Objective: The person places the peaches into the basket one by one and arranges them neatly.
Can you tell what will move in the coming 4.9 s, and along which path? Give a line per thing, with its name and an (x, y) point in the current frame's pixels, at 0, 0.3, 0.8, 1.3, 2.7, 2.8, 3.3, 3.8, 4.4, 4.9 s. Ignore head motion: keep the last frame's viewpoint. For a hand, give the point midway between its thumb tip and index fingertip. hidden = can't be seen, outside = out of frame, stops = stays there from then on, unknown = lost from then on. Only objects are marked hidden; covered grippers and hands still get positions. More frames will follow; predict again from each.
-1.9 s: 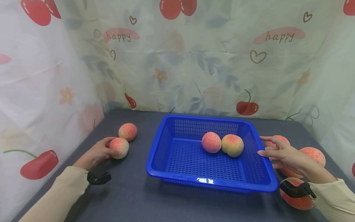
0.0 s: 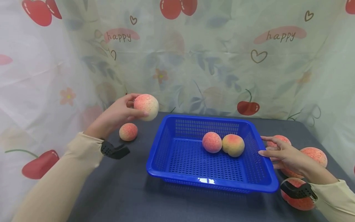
pale pink and cream peach: (146, 107) (160, 100) (177, 103) (189, 116) (193, 136) (193, 137) stops
left hand: (148, 106) (160, 99) (178, 103) (188, 114) (194, 134) stops

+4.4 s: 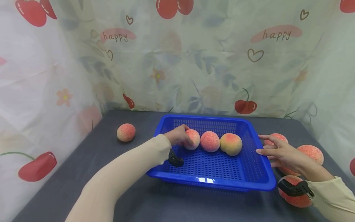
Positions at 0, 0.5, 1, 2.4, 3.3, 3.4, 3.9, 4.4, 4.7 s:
left hand: (191, 138) (191, 137) (191, 134) (164, 107) (132, 112) (130, 112) (124, 117) (125, 125) (128, 128)

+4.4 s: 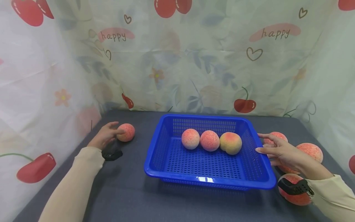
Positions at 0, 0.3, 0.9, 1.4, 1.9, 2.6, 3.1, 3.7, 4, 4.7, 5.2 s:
reddish pink peach: (126, 133) (126, 132) (126, 132) (126, 132) (129, 124) (157, 112) (173, 124) (181, 143) (182, 148) (179, 152) (178, 150)
left hand: (124, 125) (127, 128) (128, 127) (128, 127) (131, 119) (156, 109) (174, 120) (184, 139) (184, 144) (182, 148) (178, 147)

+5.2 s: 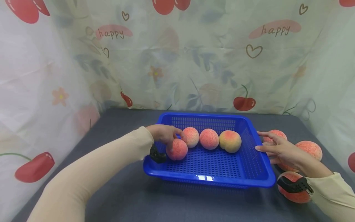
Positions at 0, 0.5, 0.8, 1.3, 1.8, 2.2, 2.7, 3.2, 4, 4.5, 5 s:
left hand: (177, 146) (176, 143) (176, 144) (176, 144) (176, 145) (177, 145) (177, 138) (174, 122) (151, 119) (153, 129) (158, 132)

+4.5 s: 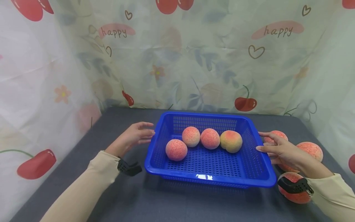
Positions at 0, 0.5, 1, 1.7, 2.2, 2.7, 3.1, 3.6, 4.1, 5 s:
pink peach with a deep crease: (296, 188) (296, 188) (296, 188) (296, 188) (296, 188) (296, 188) (296, 188) (296, 188) (295, 187) (293, 181)
right hand: (255, 138) (255, 138) (255, 139) (279, 137) (292, 150) (297, 163) (294, 168) (290, 171) (286, 176) (284, 172)

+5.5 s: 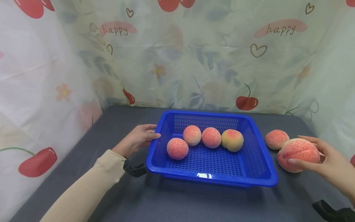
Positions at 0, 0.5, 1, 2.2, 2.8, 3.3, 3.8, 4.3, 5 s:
pink peach with a deep crease: (300, 155) (282, 132) (245, 128) (205, 145) (201, 154) (196, 159) (192, 163) (188, 163) (184, 162)
right hand: (287, 146) (274, 126) (238, 124) (199, 144) (197, 153) (193, 158) (191, 161) (187, 161) (183, 160)

